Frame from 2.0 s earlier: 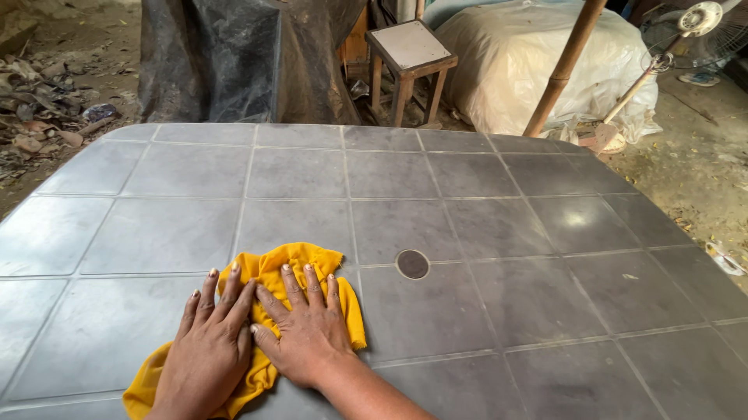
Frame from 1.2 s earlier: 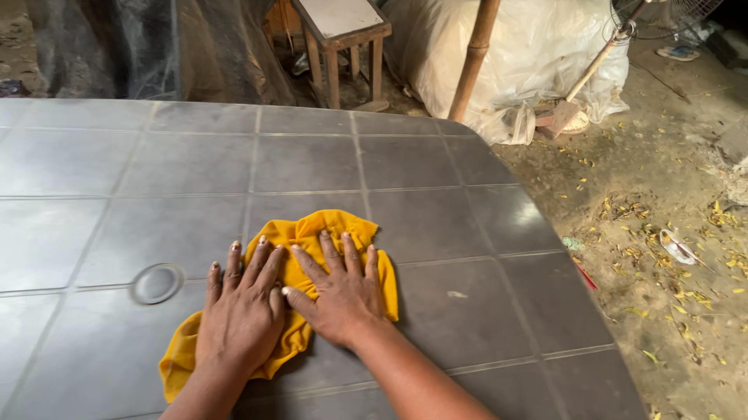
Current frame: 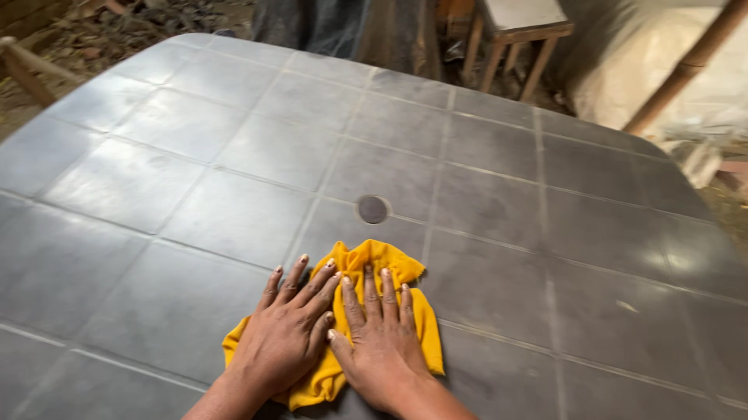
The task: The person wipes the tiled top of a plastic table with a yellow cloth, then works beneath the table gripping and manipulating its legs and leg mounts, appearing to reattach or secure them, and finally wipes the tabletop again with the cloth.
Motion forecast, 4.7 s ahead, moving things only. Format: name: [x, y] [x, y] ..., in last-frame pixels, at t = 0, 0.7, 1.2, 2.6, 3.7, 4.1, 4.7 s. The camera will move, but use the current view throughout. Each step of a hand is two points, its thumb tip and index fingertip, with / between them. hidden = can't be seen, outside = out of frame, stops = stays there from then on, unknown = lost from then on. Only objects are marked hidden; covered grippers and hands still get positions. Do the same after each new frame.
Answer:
yellow cloth: [337, 317] [164, 228] [46, 273] [11, 259] outside outside outside
left hand: [324, 318]/[332, 276] [148, 223]/[141, 193] [17, 246]/[12, 242] outside outside/[344, 375] outside/[529, 400] outside/[676, 408]
right hand: [332, 338]/[349, 280] [162, 240]/[169, 200] [39, 256]/[41, 232] outside outside/[369, 379] outside/[565, 412] outside

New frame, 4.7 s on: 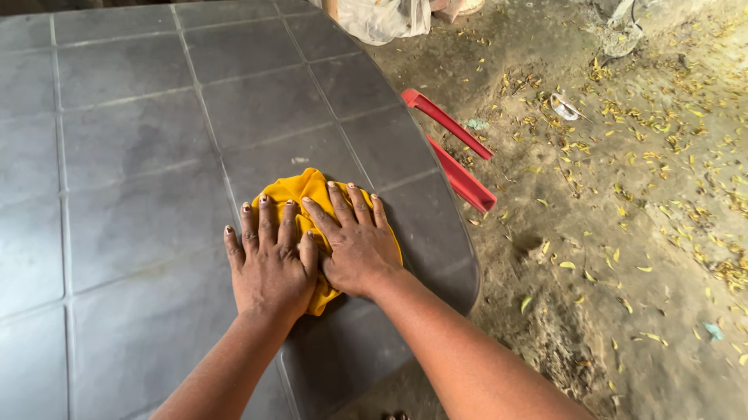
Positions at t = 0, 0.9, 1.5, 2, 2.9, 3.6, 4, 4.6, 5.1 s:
yellow cloth: [313, 233] [280, 216] [638, 230] hidden hidden hidden hidden hidden hidden
left hand: [305, 238]/[286, 201] [270, 213]/[257, 189] [528, 169]/[611, 79] unknown
right hand: [321, 248]/[310, 196] [301, 233]/[298, 183] outside unknown

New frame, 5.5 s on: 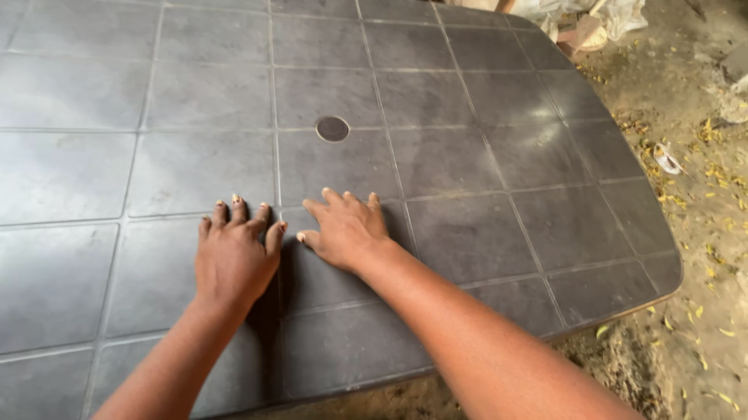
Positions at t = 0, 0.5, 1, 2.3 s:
left hand: [280, 224]/[264, 207] [277, 232]/[257, 199] [243, 272]/[205, 208] outside
right hand: [302, 236]/[309, 197] [299, 235]/[306, 199] [254, 271]/[272, 228] outside/[173, 290]

